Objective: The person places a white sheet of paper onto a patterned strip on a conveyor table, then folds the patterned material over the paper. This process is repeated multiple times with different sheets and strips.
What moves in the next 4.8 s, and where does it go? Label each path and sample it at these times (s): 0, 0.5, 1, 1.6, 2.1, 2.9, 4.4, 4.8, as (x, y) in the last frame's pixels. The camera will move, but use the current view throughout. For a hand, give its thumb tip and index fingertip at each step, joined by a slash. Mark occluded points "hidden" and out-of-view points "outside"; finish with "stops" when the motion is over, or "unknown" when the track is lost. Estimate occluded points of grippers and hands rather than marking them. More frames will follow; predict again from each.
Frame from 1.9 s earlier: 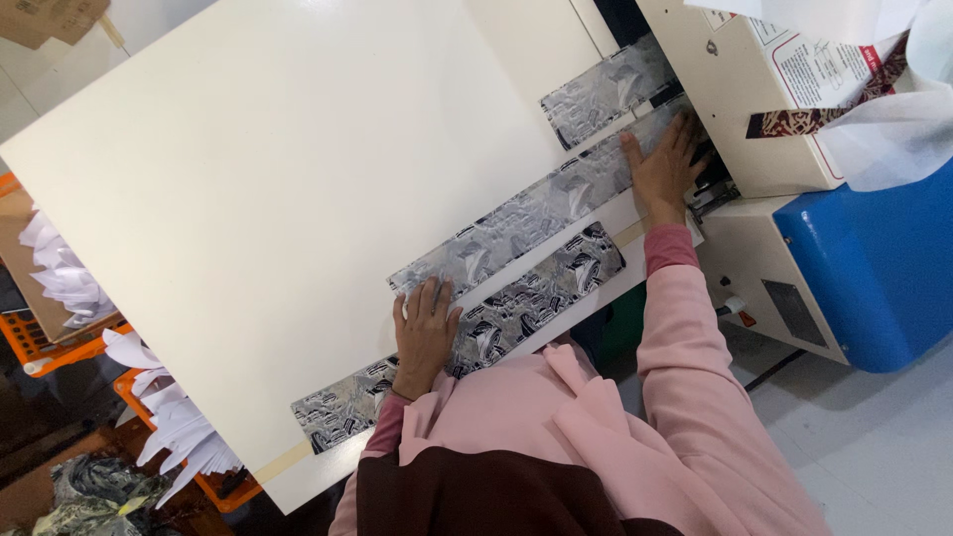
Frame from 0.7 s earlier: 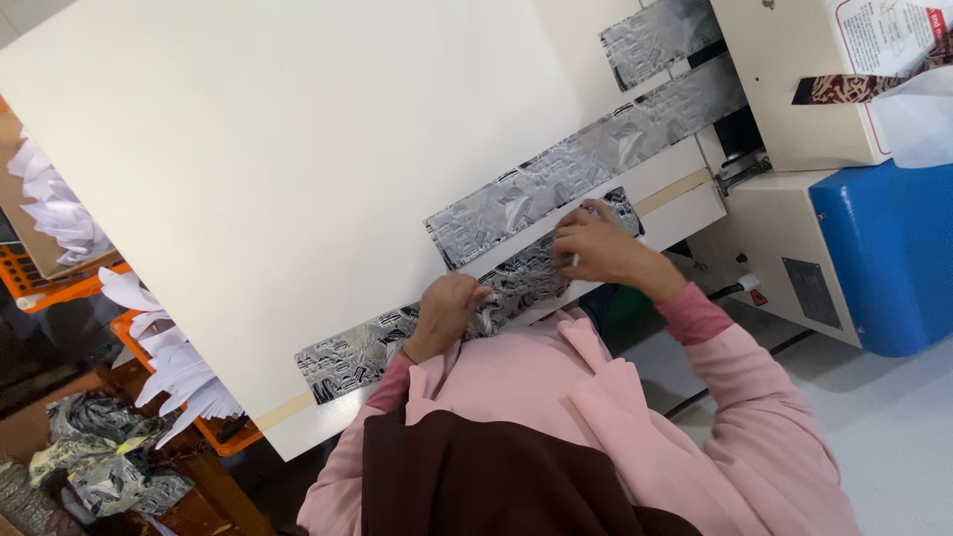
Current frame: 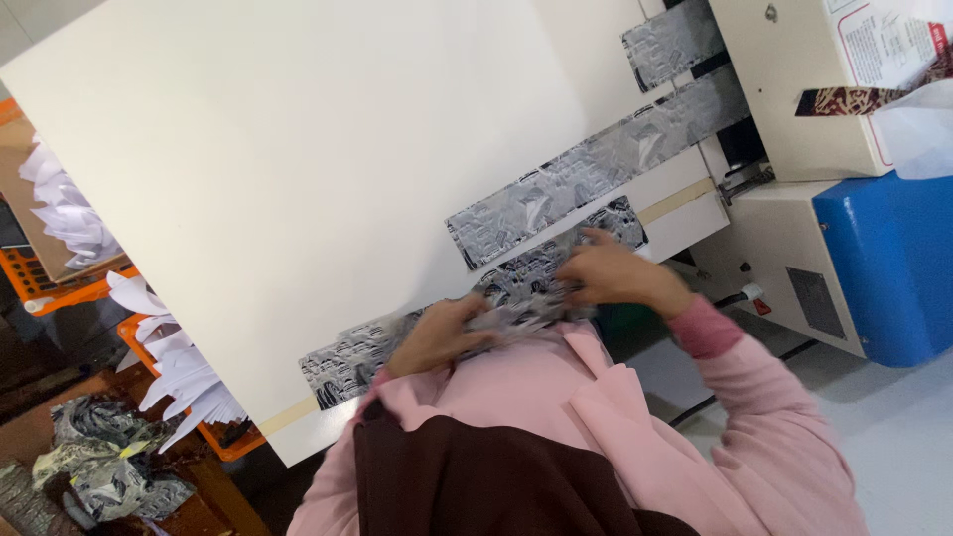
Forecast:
gray patterned fabric strip: (503, 310) (464, 224) (424, 186) (431, 177) stops
white paper strip: hidden hidden hidden outside (814, 162) (471, 285) (448, 187) (443, 180)
left hand: (495, 335)/(484, 323) (306, 315)/(308, 303) (278, 263)/(227, 243) (329, 237)/(284, 195) (399, 215)/(367, 169) (433, 302)/(439, 278) (314, 255)/(342, 245) (302, 280)/(290, 246)
right hand: (571, 305)/(564, 288) (626, 120)/(633, 113) (585, 97)/(604, 72) outside unknown

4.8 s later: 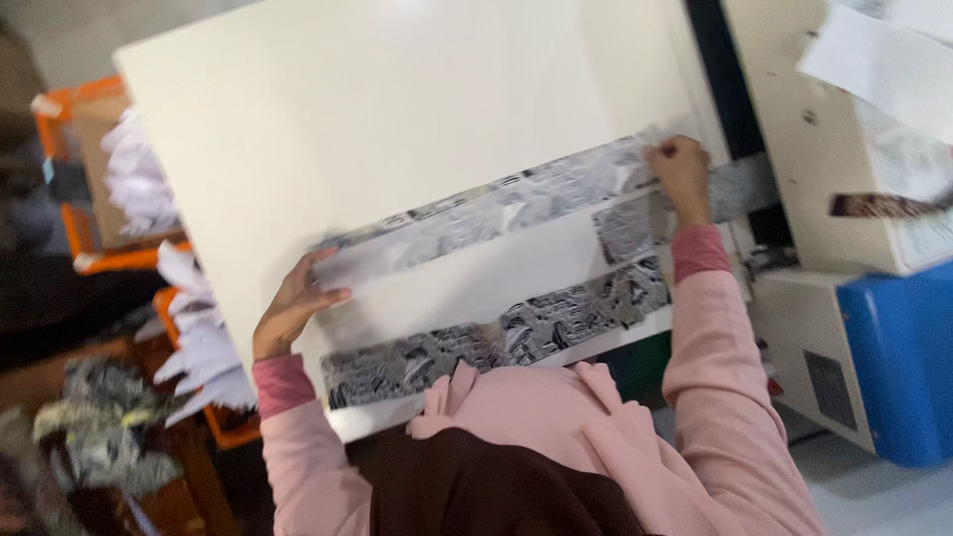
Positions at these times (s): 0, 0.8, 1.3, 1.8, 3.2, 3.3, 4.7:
gray patterned fabric strip: (484, 203) (484, 203) (484, 203) (484, 203) (620, 179) (618, 181) (710, 188)
white paper strip: (488, 219) (504, 201) (484, 217) (482, 216) (607, 182) (610, 183) (710, 188)
gray patterned fabric strip: (499, 337) (499, 337) (499, 337) (499, 337) (499, 337) (499, 337) (513, 279)
left hand: (341, 287)/(335, 253) (336, 254)/(308, 244) (325, 262)/(293, 258) (333, 272)/(311, 270) (479, 282)/(469, 259) (498, 315)/(484, 292) (351, 326)/(329, 317)
right hand: (644, 144)/(658, 144) (646, 143)/(659, 141) (649, 148)/(661, 151) (635, 162)/(653, 149) (658, 167)/(715, 141) (640, 202)/(666, 175) (663, 213)/(685, 192)

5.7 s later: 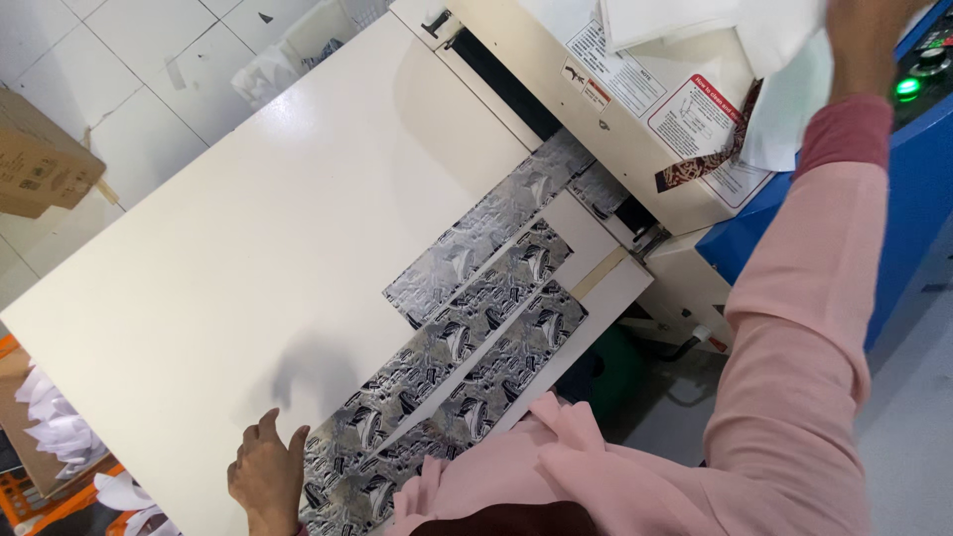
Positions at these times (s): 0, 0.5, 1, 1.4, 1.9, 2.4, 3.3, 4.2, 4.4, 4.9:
gray patterned fabric strip: (432, 354) (432, 354) (432, 354) (432, 354) (432, 354) (432, 354) (432, 354) (470, 302) (488, 285) (499, 271)
white paper strip: hidden hidden (723, 85) (455, 350) (424, 345) (418, 332) (343, 355) (439, 293) (460, 277) (480, 266)
left hand: (306, 430)/(273, 412) (310, 412)/(278, 395) (393, 337)/(346, 290) (440, 323)/(448, 312) (340, 429)/(341, 422) (341, 448)/(331, 438) (336, 442)/(310, 445) (410, 423)/(393, 402) (432, 402)/(414, 378) (453, 384)/(434, 358)

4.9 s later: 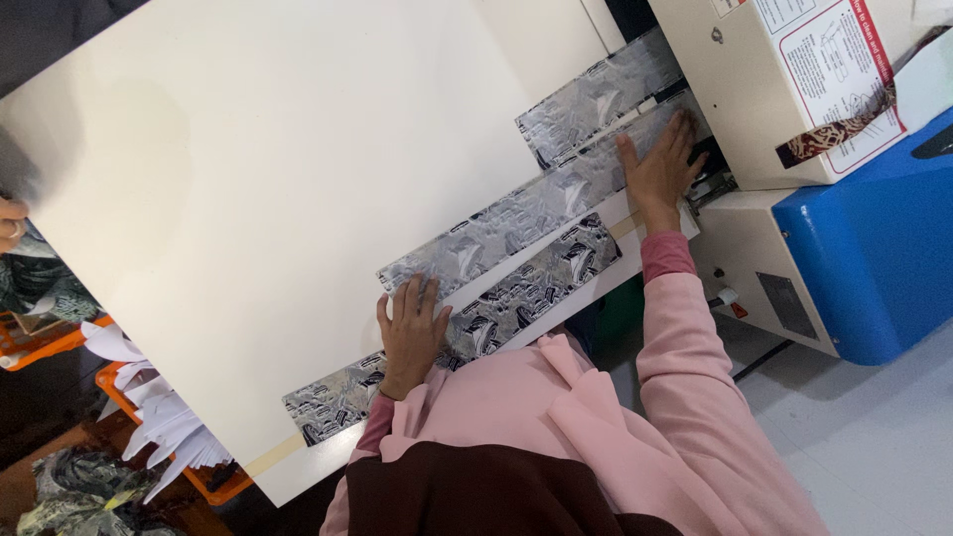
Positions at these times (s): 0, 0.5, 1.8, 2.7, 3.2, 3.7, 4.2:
gray patterned fabric strip: (539, 205) (544, 202) (540, 198) (589, 181) stops
white paper strip: (539, 205) (541, 203) (534, 200) (589, 181) stops
gray patterned fabric strip: (469, 328) (469, 328) (469, 328) (472, 326) (471, 324) (454, 286) (392, 224)
left hand: (448, 308)/(432, 278) (439, 302)/(417, 273) (450, 292)/(431, 261) (473, 327)/(463, 312) (470, 333)/(478, 320) (344, 367)/(345, 360) (263, 301)/(249, 315)
right hand: (617, 138)/(682, 113) (612, 165)/(668, 134) (619, 147)/(689, 135) (574, 249)/(594, 216) (551, 284)/(525, 269) (589, 187)/(586, 172) (530, 119)/(549, 87)

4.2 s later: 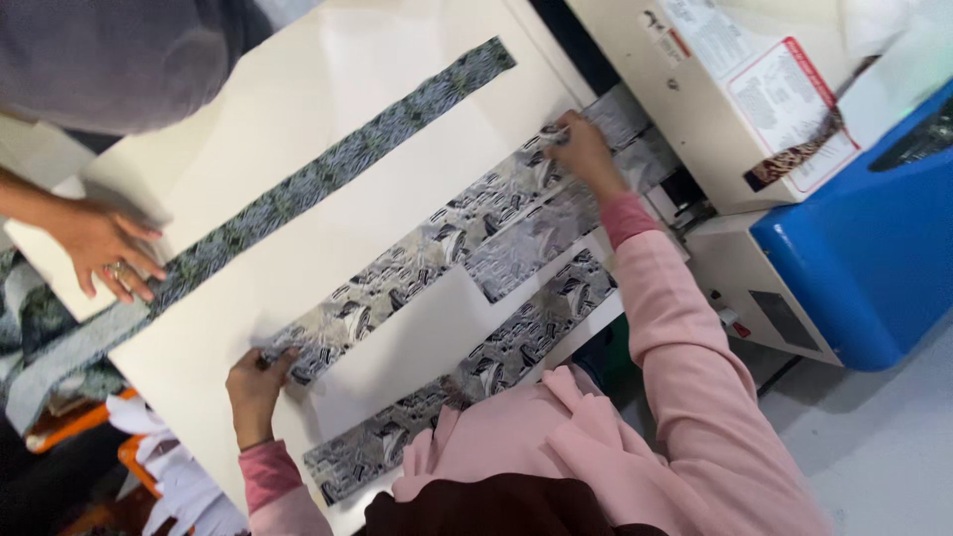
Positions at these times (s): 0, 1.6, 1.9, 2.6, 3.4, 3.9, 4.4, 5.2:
gray patterned fabric strip: (421, 256) (434, 237) stops
white paper strip: hidden hidden outside (469, 344) (399, 283) (424, 277) (437, 255) (439, 243)
left hand: (292, 350)/(278, 366) (295, 368)/(252, 354) (431, 280)/(395, 241) (463, 458)/(489, 410) (278, 370)/(245, 332) (334, 348)/(330, 337) (309, 350)/(299, 341) (310, 345)/(288, 346)

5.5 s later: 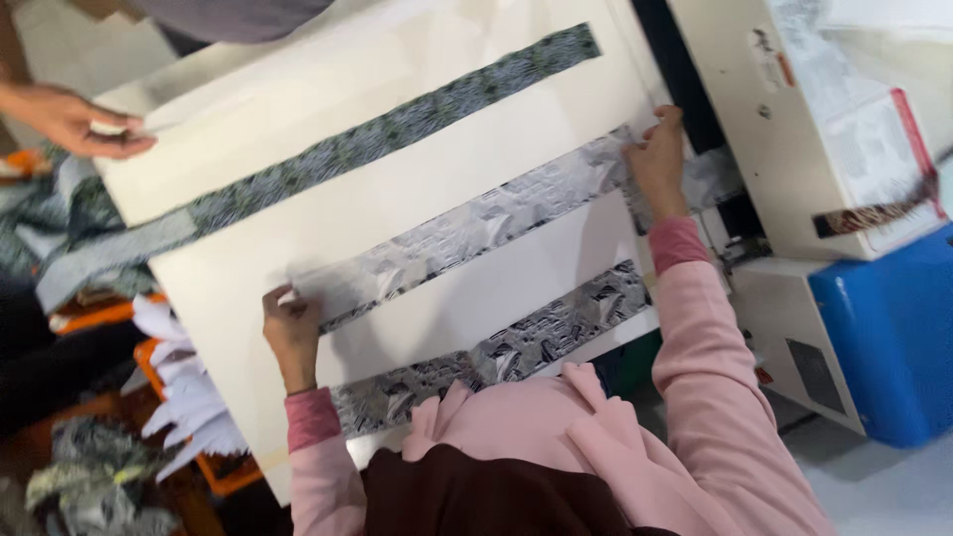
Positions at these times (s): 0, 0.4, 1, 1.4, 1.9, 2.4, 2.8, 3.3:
gray patterned fabric strip: (476, 228) (476, 228) (476, 228) (504, 208) (561, 183) (571, 179) (586, 178) (586, 178)
white paper strip: (474, 225) (461, 211) (465, 219) (504, 208) (561, 183) (572, 179) (586, 178) (586, 178)
gray patterned fabric strip: (491, 357) (491, 357) (491, 357) (491, 357) (491, 357) (491, 357) (508, 357) (521, 362)
left hand: (316, 300)/(289, 290) (327, 289)/(295, 279) (322, 297)/(297, 285) (389, 311)/(373, 290) (441, 287)/(429, 260) (462, 294)/(449, 270) (496, 350)/(487, 347) (483, 369)/(478, 356)
right hand: (625, 144)/(655, 103) (633, 130)/(661, 90) (641, 136)/(652, 107) (562, 182)/(616, 147) (614, 149)/(681, 124) (621, 165)/(676, 131) (585, 271)/(584, 252) (601, 335)/(598, 314)

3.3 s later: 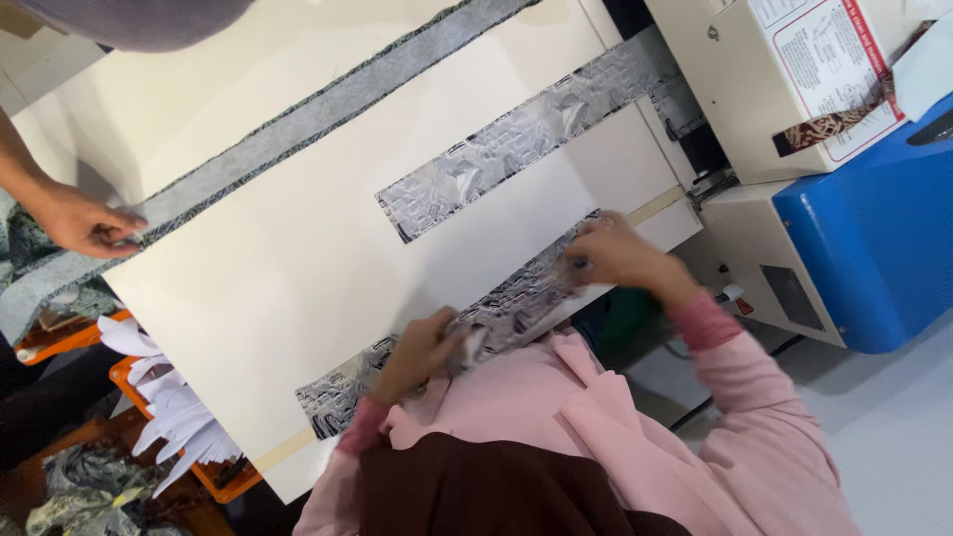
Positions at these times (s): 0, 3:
gray patterned fabric strip: (499, 320) (465, 242)
left hand: (467, 336)/(460, 324) (395, 252)/(368, 211)
right hand: (577, 285)/(572, 265) (764, 43)/(779, 30)

